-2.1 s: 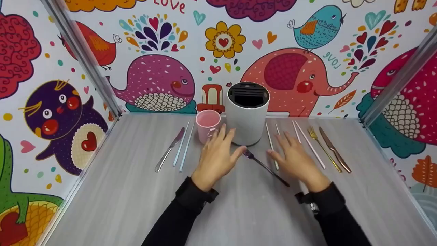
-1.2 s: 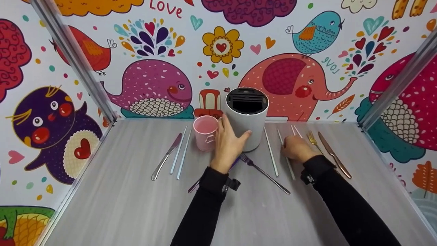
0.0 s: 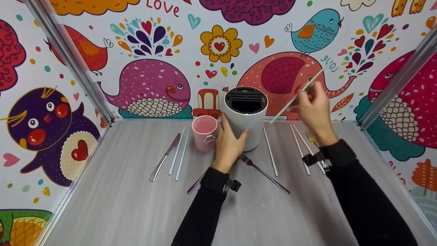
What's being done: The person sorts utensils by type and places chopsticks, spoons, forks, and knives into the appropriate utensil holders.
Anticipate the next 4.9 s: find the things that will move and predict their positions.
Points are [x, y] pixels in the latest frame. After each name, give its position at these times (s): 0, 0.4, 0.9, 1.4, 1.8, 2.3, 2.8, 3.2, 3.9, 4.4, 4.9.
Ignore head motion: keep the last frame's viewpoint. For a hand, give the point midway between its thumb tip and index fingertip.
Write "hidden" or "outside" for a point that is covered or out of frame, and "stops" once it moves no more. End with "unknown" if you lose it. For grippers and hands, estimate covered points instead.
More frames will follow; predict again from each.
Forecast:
pale green chopstick: [297, 96] [293, 76] [273, 89] [264, 102] stops
pink chopstick: [300, 150] [300, 150] [300, 150] [300, 150] [300, 150] [300, 150] [300, 150] [300, 150] [291, 149] [282, 129] [288, 105]
right hand: [298, 94] [289, 78] [270, 91] [265, 104] [264, 107] [280, 110] [292, 125] [298, 142] [294, 149] [285, 132] [291, 108]

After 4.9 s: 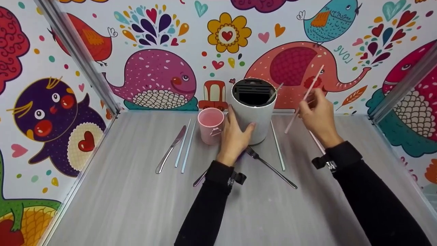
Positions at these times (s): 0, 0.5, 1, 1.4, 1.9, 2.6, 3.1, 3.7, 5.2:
pink chopstick: [305, 98] [316, 82] [311, 77] [299, 83] [283, 92] [274, 96] stops
right hand: [301, 101] [313, 80] [307, 79] [295, 86] [281, 95] [270, 103] [274, 104] [288, 105] [278, 144]

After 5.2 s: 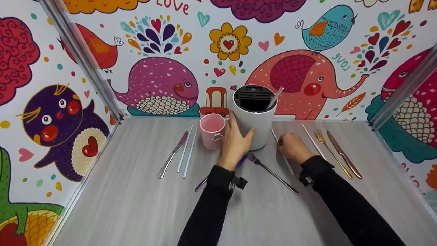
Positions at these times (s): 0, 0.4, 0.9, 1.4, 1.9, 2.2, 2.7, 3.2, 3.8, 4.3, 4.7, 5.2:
pale green chopstick: [282, 150] [283, 148] [287, 121] [298, 105] [313, 88] [312, 84] [296, 90] [289, 95] [282, 97] [277, 100] stops
right hand: [279, 149] [281, 145] [284, 127] [299, 103] [313, 87] [307, 86] [293, 91] [286, 97] [279, 102] [272, 108] [271, 109] [276, 112]

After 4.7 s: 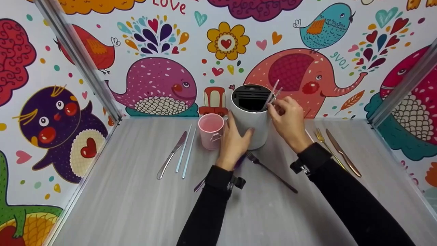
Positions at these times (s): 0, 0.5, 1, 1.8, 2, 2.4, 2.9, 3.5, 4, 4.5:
pink chopstick: [310, 137] [310, 137] [310, 137] [310, 137] [310, 137] [310, 137] [316, 148] [302, 141] [299, 121] [311, 97]
right hand: [269, 108] [274, 111] [292, 110] [310, 134] [311, 140] [312, 146] [313, 147] [299, 143] [295, 125] [308, 99]

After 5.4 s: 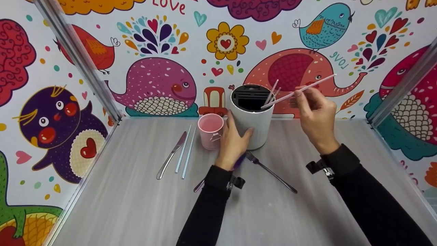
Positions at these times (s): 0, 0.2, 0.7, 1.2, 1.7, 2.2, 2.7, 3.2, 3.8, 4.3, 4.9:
pink chopstick: [298, 91] [290, 94] [283, 97] [281, 96] [275, 98] [272, 99] stops
right hand: [294, 95] [286, 98] [279, 101] [278, 101] [270, 105] [268, 110] [271, 110] [281, 117] [323, 133] [338, 157] [340, 156]

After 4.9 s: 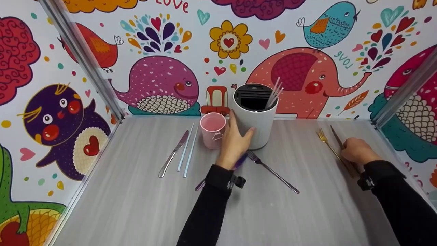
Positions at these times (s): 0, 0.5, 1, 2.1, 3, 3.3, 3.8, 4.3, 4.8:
copper table knife: [345, 151] [340, 136] [340, 112] [299, 128] [253, 116] [237, 112] [225, 116] [217, 127] [214, 136]
left hand: [241, 122] [241, 122] [241, 121] [190, 120] [211, 132] [210, 132] stops
right hand: [343, 156] [335, 141] [332, 120] [286, 134] [243, 125] [229, 119] [218, 126] [214, 133] [211, 135]

